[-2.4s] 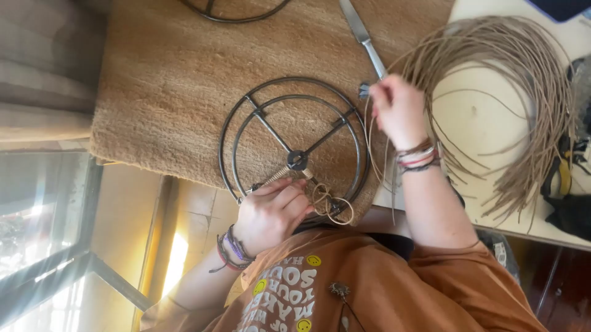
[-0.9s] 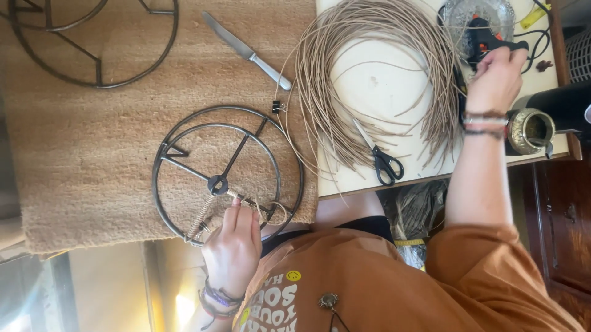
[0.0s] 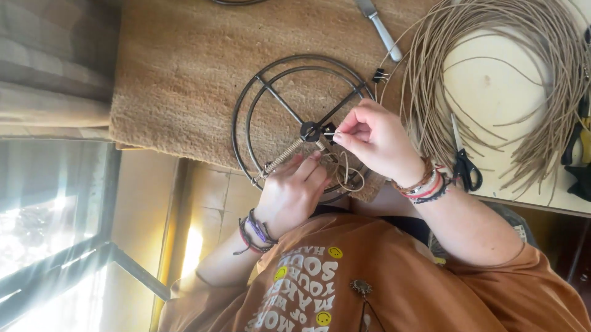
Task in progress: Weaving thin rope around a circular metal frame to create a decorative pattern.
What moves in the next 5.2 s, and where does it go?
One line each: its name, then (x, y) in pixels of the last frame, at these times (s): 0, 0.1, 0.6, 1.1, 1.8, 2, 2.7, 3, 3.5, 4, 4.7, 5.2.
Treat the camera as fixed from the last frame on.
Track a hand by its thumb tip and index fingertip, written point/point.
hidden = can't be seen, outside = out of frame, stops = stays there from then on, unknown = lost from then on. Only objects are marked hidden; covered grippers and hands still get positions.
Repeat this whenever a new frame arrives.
circular black metal frame with spokes: (307, 129) (303, 129) (300, 125) (301, 124) (307, 125) (306, 115) stops
thin beige rope strand: (344, 172) (340, 172) (337, 171) (339, 170) (342, 168) (342, 168) (358, 168) (368, 162) (345, 202) (360, 183) (331, 188) (313, 198)
black binder clip: (329, 132) (322, 137) (322, 140) stops
left hand: (329, 179)/(322, 173) (328, 177)/(320, 171) (328, 174)/(322, 172) (330, 172)/(322, 173) (311, 188)/(305, 186) (296, 173)/(292, 164) (317, 174)/(312, 170) (363, 238)/(363, 182) (361, 239)/(365, 226) (350, 234)/(350, 219) (251, 180)/(254, 178) (241, 174)/(233, 178)
right hand: (340, 137)/(342, 129) (335, 141)/(338, 133) (341, 138)/(340, 134) (334, 143)/(333, 129) (363, 152)/(360, 146) (354, 152)/(352, 147) (404, 140)/(409, 151) (356, 201)/(371, 194) (364, 225)/(385, 212) (369, 222)/(382, 213) (394, 204)/(398, 204) (375, 200)/(365, 195)

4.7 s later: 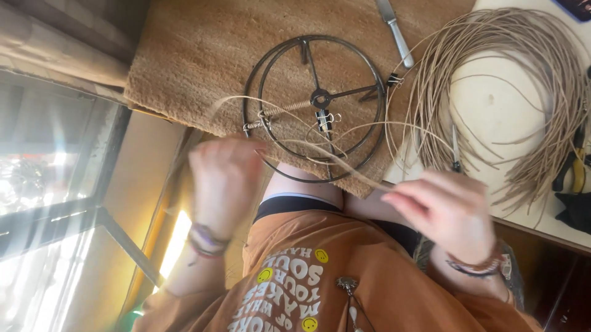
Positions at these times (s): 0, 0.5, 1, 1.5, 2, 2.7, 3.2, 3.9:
thin beige rope strand: (328, 155) (310, 164) (343, 157) (351, 170) (342, 162) (353, 136) (347, 147) (261, 152)
left hand: (256, 152)/(259, 151) (248, 146)/(239, 149) (315, 171)/(307, 171) (299, 176)/(305, 170) (270, 157)/(263, 160) (350, 210)/(352, 195) (339, 200)/(340, 190) (242, 144)/(238, 143)
right hand: (386, 193)/(390, 194) (369, 188)/(360, 182) (381, 160)/(386, 163) (402, 179)/(413, 179) (412, 179)/(422, 175) (349, 197)/(358, 198) (345, 197)/(355, 197) (376, 162)/(370, 150)

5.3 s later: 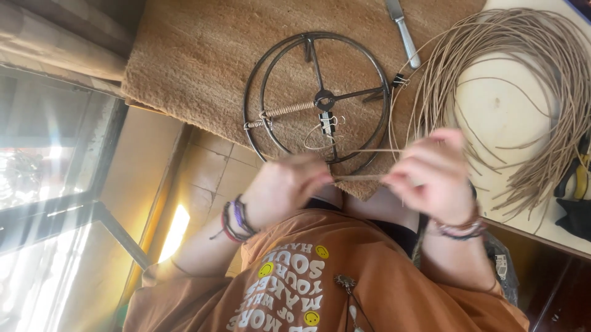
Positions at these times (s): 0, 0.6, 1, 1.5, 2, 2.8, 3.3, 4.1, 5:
thin beige rope strand: (356, 175) (365, 154) (347, 174) (342, 177) (338, 168) (342, 191) (303, 151) (311, 165) (302, 148)
left hand: (331, 178)/(327, 176) (298, 196)/(296, 197) (269, 170)/(259, 186) (269, 171)/(257, 186) (248, 159)/(241, 174) (292, 181)/(277, 185) (338, 213)/(338, 176) (288, 171)/(267, 181) (258, 146)/(256, 147)
right hand: (381, 177)/(396, 177) (432, 171)/(440, 184) (432, 182)/(450, 183) (416, 185)/(418, 181) (428, 181)/(444, 183) (400, 200)/(396, 198) (332, 204)/(329, 201) (337, 150)/(344, 152) (346, 143)/(344, 145)

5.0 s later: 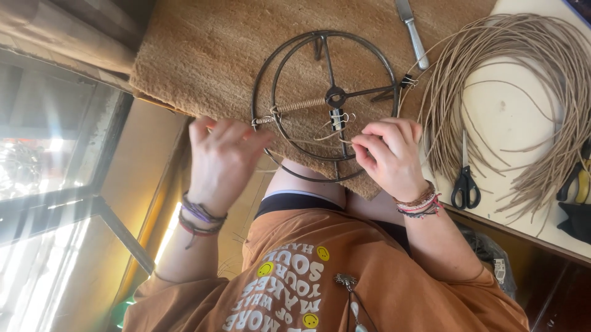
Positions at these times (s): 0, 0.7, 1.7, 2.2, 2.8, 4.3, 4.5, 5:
thin beige rope strand: (314, 142) (342, 176) (356, 171) (341, 154) (354, 142) (330, 165) (331, 156) (343, 157)
left hand: (270, 138)/(268, 138) (350, 166)/(343, 164) (333, 175)/(319, 183) (359, 203)/(364, 171) (324, 204)/(341, 171) (232, 147)/(231, 157) (354, 212)/(367, 171) (334, 159)/(330, 146)
right hand: (357, 139)/(356, 140) (351, 170)/(354, 166) (379, 167)/(393, 171) (348, 190)/(373, 182) (357, 186)/(390, 192) (403, 190)/(417, 185) (350, 197)/(359, 192) (360, 159)/(360, 146)

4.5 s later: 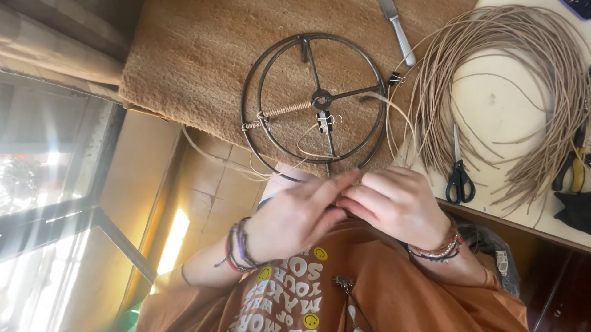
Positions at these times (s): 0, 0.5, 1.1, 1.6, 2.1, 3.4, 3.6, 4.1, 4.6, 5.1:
thin beige rope strand: (319, 159) (332, 159) (359, 144) (353, 159) (351, 143) (338, 132) (327, 183) (297, 147) (293, 143) (307, 128)
left hand: (344, 214)/(354, 172) (323, 161)/(319, 149) (300, 154)/(294, 156) (346, 210)/(324, 211) (357, 214)/(354, 188) (356, 204)/(352, 187) (281, 167)/(266, 182) (338, 185)/(333, 162) (330, 206)/(347, 168) (303, 148)/(300, 144)
right hand: (340, 199)/(348, 193) (349, 160)/(348, 147) (457, 107)/(456, 109) (356, 208)/(374, 202) (345, 204)/(369, 199) (350, 197)/(365, 195) (373, 185)/(380, 182) (342, 160)/(344, 160) (341, 188)/(345, 189) (355, 128)/(353, 127)

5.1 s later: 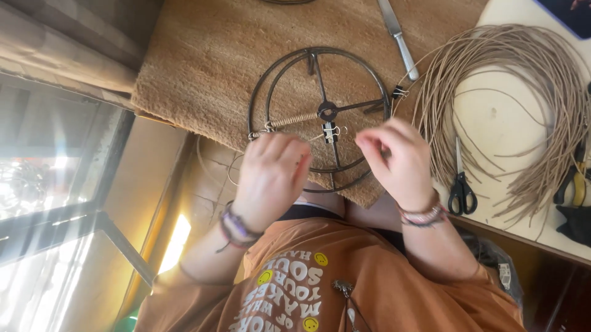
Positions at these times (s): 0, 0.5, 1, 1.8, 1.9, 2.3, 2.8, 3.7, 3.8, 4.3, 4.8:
thin beige rope strand: (314, 138) (315, 136) (315, 132) (330, 137) (334, 133) (355, 140) (347, 149) (338, 161) (332, 160) (330, 172) (346, 160)
black binder clip: (331, 133) (328, 135) (425, 121) (404, 122) stops
left hand: (309, 157)/(307, 153) (309, 141)/(313, 140) (293, 136)/(311, 130) (318, 140)/(307, 144) (310, 147)/(317, 137) (356, 135)/(355, 114) (323, 153)/(328, 148) (293, 143)/(284, 159) (296, 147)/(274, 158) (315, 154)/(310, 155) (325, 150)/(327, 154)
right hand: (361, 139)/(359, 138) (334, 129)/(343, 134) (442, 115)/(439, 125) (333, 140)/(330, 143) (348, 132)/(340, 135) (389, 129)/(373, 131) (372, 123)/(367, 120) (431, 168)/(423, 159) (407, 160)/(402, 141) (342, 149)/(332, 135) (361, 123)/(357, 131)

